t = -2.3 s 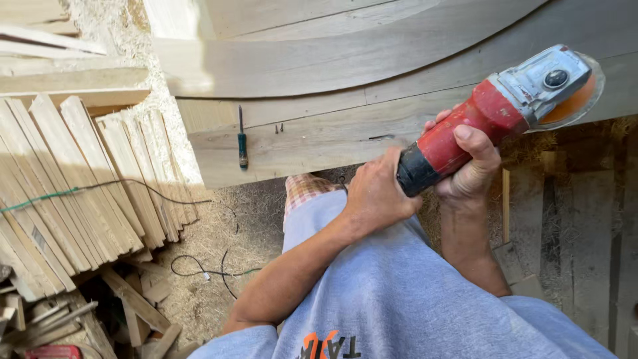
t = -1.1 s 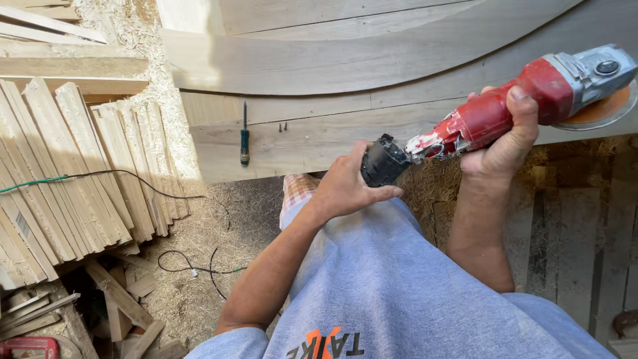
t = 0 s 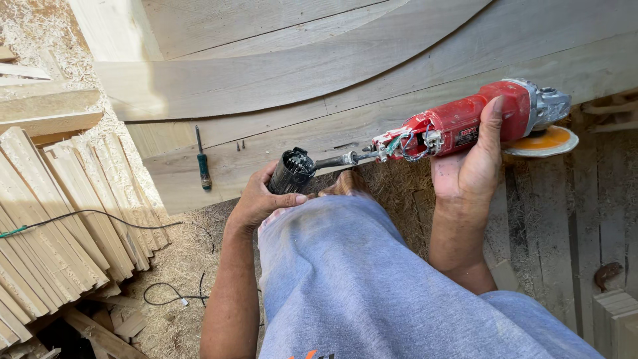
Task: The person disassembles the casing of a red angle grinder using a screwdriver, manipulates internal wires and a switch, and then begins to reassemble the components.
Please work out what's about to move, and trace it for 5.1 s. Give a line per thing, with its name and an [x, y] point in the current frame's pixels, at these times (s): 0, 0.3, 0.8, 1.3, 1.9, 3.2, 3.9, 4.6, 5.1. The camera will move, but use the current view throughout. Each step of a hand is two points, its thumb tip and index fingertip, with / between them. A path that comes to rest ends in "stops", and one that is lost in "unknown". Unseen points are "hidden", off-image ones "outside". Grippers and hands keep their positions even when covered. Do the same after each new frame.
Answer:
red angle grinder: [478, 122] [474, 122] [475, 127] [488, 132] [524, 138] [546, 158] [526, 149] [487, 127] [482, 128]
black plastic grinder rear cover: [291, 173] [292, 175] [294, 176] [301, 185] [323, 207] [327, 211] [332, 211] [320, 199] [338, 205]
left hand: [304, 202]/[296, 164] [306, 202]/[297, 169] [312, 202]/[299, 174] [318, 213]/[306, 179] [339, 236]/[327, 190] [340, 239]/[329, 194] [346, 238]/[336, 192] [340, 227]/[325, 188] [340, 225]/[343, 190]
right hand: [504, 107]/[485, 94] [496, 111]/[481, 95] [486, 115]/[482, 100] [504, 123]/[490, 108] [555, 168]/[517, 128] [565, 194]/[539, 171] [553, 177]/[513, 143] [514, 133]/[483, 107] [490, 123]/[479, 108]

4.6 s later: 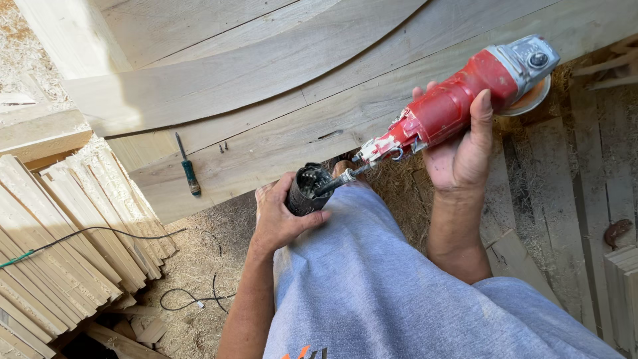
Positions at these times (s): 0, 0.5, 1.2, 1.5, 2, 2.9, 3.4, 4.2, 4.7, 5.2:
red angle grinder: [466, 98] [461, 99] [468, 101] [472, 98] [450, 106] [398, 102] [382, 107] [387, 104] [390, 107] [384, 111]
black plastic grinder rear cover: [308, 190] [325, 195] [328, 194] [329, 195] [318, 189] [301, 159] [281, 154] [271, 160] stops
left hand: [330, 217]/[312, 179] [326, 215]/[328, 179] [336, 217]/[331, 184] [337, 218]/[332, 184] [333, 210]/[316, 174] [317, 186]/[295, 134] [314, 181]/[311, 167] [318, 178]/[314, 178] [332, 163]/[326, 159] [333, 157]/[335, 151]
right hand: [492, 100]/[461, 76] [467, 93]/[457, 78] [438, 111]/[449, 95] [439, 115]/[463, 90] [430, 112]/[437, 93] [403, 111]/[395, 86] [392, 119]/[378, 90] [399, 126]/[382, 90] [390, 129]/[382, 93] [375, 138]/[377, 96]

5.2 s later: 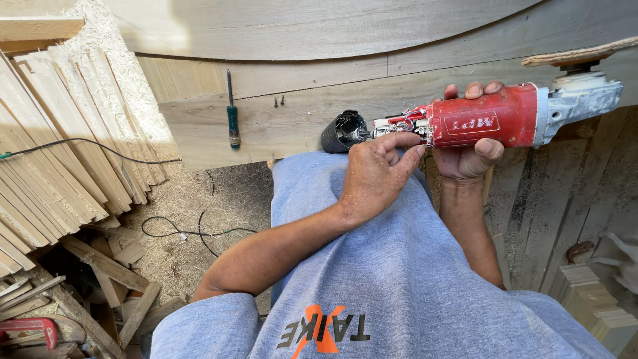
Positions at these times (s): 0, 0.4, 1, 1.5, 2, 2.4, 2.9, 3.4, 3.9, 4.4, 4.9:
red angle grinder: [500, 117] [498, 122] [497, 114] [491, 109] [455, 103] [464, 80] [463, 92] [458, 75] hidden hidden hidden
black plastic grinder rear cover: [344, 133] [344, 133] [344, 133] [344, 133] [341, 125] [345, 119] [361, 128] [353, 84] [358, 74] hidden hidden
left hand: [420, 149]/[417, 140] [414, 135]/[411, 136] [415, 137]/[413, 124] [416, 134]/[416, 131] [243, 109]/[228, 103] [270, 108]/[239, 99] [363, 158]/[344, 123] [352, 118]/[323, 78] [289, 238]/[288, 234] [239, 297]/[247, 292] [187, 324]/[197, 316]
right hand: [475, 141]/[489, 95] [461, 146]/[492, 98] [465, 136]/[492, 92] [473, 130]/[486, 91] [471, 105]/[453, 88] [468, 77]/[463, 62] [470, 92]/[429, 112] [420, 97]/[401, 107] [349, 158]/[354, 160] [236, 197]/[248, 190] [127, 229]/[144, 217]

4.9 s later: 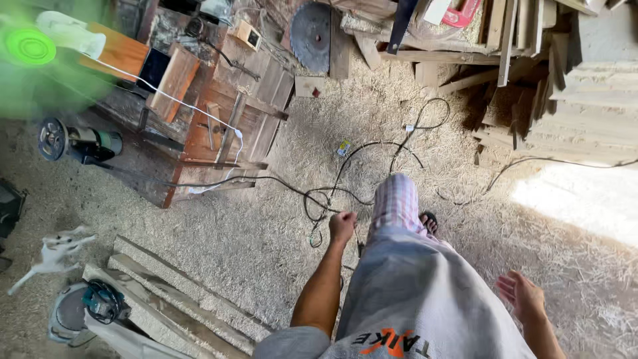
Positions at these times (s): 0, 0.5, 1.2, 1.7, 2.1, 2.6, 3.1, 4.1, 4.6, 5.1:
left hand: [359, 207]/[359, 215] outside [299, 3]/[298, 7] outside outside outside [346, 4]/outside outside outside outside
right hand: [509, 265]/[501, 268] [495, 216]/[486, 224] [461, 114]/[455, 125] [431, 110]/[427, 122] [431, 107]/[428, 121] [416, 132]/[410, 144] [326, 219]/[331, 221] outside outside outside

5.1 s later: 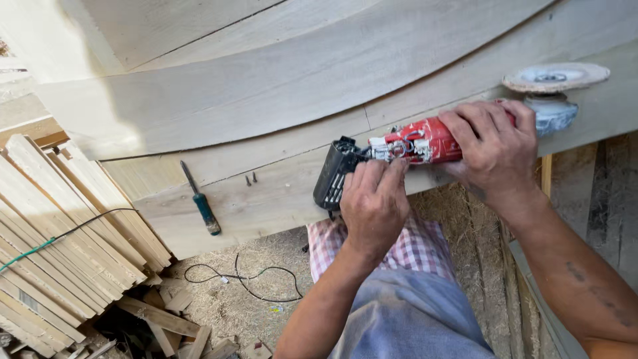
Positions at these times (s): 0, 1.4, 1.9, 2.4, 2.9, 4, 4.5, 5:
left hand: [398, 175]/[402, 160] [412, 171]/[414, 160] stops
right hand: [430, 155]/[442, 111] [427, 169]/[450, 118] [434, 172]/[439, 152] [436, 169]/[444, 151] [439, 168]/[447, 149] [438, 166]/[442, 149] [433, 166]/[437, 156] [434, 158]/[441, 151]

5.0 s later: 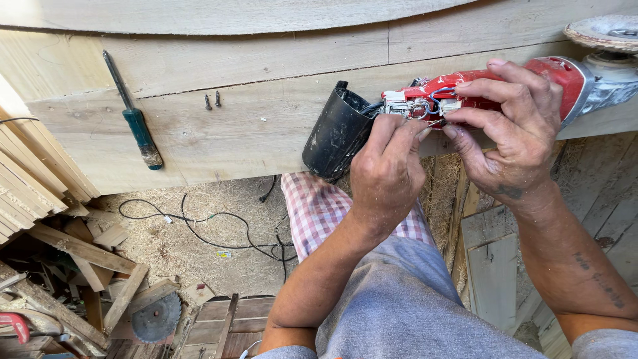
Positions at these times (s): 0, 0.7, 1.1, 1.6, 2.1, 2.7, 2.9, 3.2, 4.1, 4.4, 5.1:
red angle grinder: [506, 93] [507, 93] [509, 91] [511, 91] [511, 90] [510, 90] [510, 91] [511, 90] [524, 82] [530, 78] [545, 69]
thin metal nail: [435, 123] [439, 123] [438, 121] [439, 124] [443, 125] [441, 125] [439, 124] [435, 118] [456, 108] [463, 108] [475, 105]
left hand: [419, 135]/[424, 122] [423, 134]/[429, 122] [426, 131]/[430, 118] [421, 137]/[433, 119] [419, 144]/[436, 120] [423, 141]/[433, 120] [431, 140]/[429, 126] [431, 129]/[427, 122] [456, 123]/[451, 119] [464, 122]/[459, 120] [473, 117]/[469, 120]
right hand: [441, 126]/[452, 118] [443, 124]/[458, 110] [444, 126]/[467, 110] [444, 129]/[457, 119] [446, 131]/[458, 126] [447, 129]/[458, 125] [442, 129]/[454, 121] [442, 127]/[459, 122] [464, 119]/[477, 112] [469, 117]/[485, 108] [487, 114]/[507, 101]

